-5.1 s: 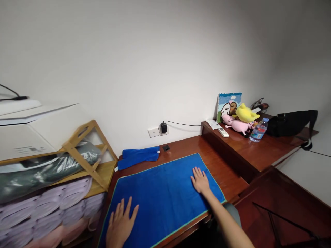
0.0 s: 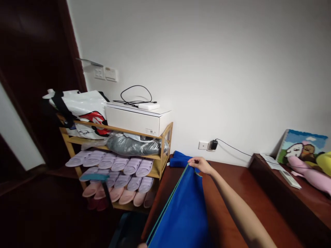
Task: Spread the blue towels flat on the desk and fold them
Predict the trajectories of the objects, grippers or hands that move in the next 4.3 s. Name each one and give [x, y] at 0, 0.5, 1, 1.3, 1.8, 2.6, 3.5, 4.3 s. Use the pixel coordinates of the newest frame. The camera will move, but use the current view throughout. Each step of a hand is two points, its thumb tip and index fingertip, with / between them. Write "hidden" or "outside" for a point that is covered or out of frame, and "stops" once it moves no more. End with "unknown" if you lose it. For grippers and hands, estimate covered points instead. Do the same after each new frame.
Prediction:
blue towel with green trim: [182, 210] [260, 219] [282, 242] [226, 214] [217, 202] [217, 208] stops
right hand: [188, 165]/[188, 163] [273, 164]/[265, 158] [306, 200]/[298, 190] [242, 185]/[242, 188] [238, 187]/[234, 183] [231, 189]/[232, 182] [223, 188]/[224, 181] [217, 214]/[217, 202]

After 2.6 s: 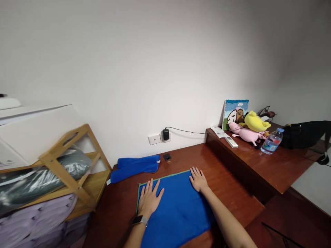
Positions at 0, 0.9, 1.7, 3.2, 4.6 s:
left hand: [163, 189]/[158, 179] [160, 193]/[155, 183] [170, 231]/[168, 213] [162, 195]/[157, 185] [169, 220]/[166, 205]
right hand: [191, 175]/[191, 168] [182, 180]/[183, 171] [176, 217]/[176, 201] [177, 185]/[178, 176] [177, 216]/[176, 200]

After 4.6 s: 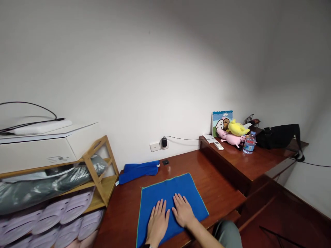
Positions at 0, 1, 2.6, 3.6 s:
blue towel with green trim: [170, 203] [170, 203] [169, 206] [182, 204]
left hand: [167, 212]/[165, 201] [163, 195]/[160, 187] [204, 217]/[207, 214] [214, 221]/[217, 221]
right hand: [174, 208]/[173, 196] [170, 189]/[171, 181] [188, 177]/[190, 179] [200, 175]/[200, 177]

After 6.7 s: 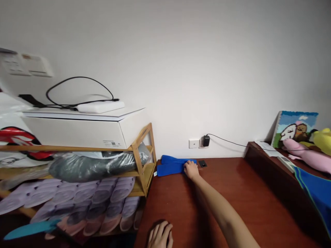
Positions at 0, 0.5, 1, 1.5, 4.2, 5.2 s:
plain blue towel with white tag: [175, 168] [176, 168] [176, 167] [179, 172] outside outside
right hand: [186, 169]/[184, 168] [182, 172]/[182, 169] [187, 174]/[182, 171] [185, 161]/[182, 160] [272, 230]/[264, 221] [260, 228]/[257, 212]

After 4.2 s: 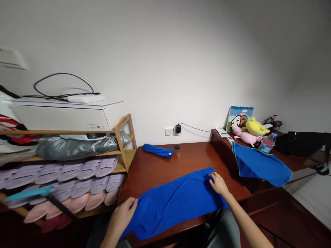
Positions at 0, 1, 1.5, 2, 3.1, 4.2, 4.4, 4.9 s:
plain blue towel with white tag: [176, 201] [177, 200] [181, 198] [175, 200] [178, 193] stops
left hand: [138, 204]/[137, 208] [139, 192]/[137, 189] [138, 205]/[138, 198] [122, 207]/[124, 204] [147, 183]/[143, 175] [146, 182]/[141, 174] [146, 181]/[141, 174] [151, 178]/[148, 171]

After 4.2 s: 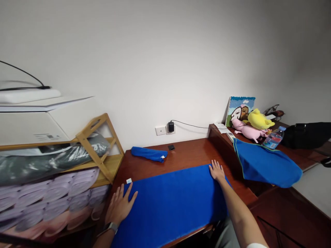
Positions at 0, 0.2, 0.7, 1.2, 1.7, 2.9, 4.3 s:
left hand: [135, 193]/[130, 184] [135, 193]/[129, 184] [141, 189]/[138, 179] [130, 194]/[125, 185] [136, 218]/[136, 204] [127, 247]/[128, 225] [135, 197]/[132, 185]
right hand: [210, 166]/[213, 161] [214, 166]/[217, 162] [173, 178]/[173, 169] [211, 168]/[213, 162] [151, 211]/[152, 196] [149, 234]/[151, 213] [208, 170]/[211, 163]

